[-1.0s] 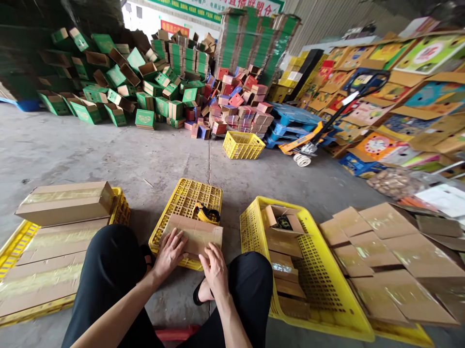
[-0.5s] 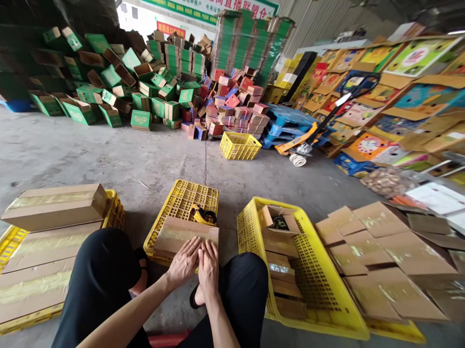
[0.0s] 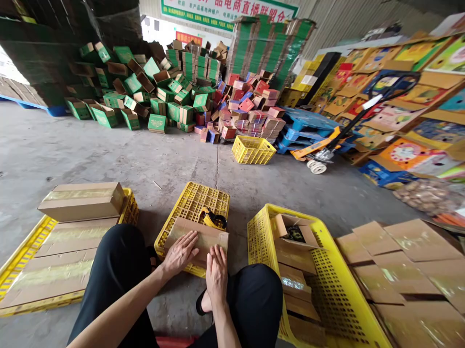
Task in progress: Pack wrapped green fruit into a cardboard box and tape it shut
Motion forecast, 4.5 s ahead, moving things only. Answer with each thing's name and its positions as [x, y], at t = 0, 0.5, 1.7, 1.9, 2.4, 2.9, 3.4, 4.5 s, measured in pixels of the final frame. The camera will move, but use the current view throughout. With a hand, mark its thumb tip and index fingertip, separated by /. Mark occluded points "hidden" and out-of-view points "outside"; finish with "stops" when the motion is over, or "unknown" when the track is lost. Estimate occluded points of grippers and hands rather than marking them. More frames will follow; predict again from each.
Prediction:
left hand: [197, 249]/[199, 236] [177, 241]/[176, 225] [179, 244]/[179, 227] [195, 254]/[195, 235] [192, 259]/[199, 248] [179, 251]/[181, 233] [180, 250]/[183, 234] [185, 252]/[190, 238]
right hand: [209, 258]/[209, 246] [203, 254]/[208, 243] [210, 252]/[221, 237] [204, 258]/[218, 239] [202, 260]/[202, 248] [204, 260]/[213, 246] [190, 251]/[192, 237] [190, 252]/[189, 234]

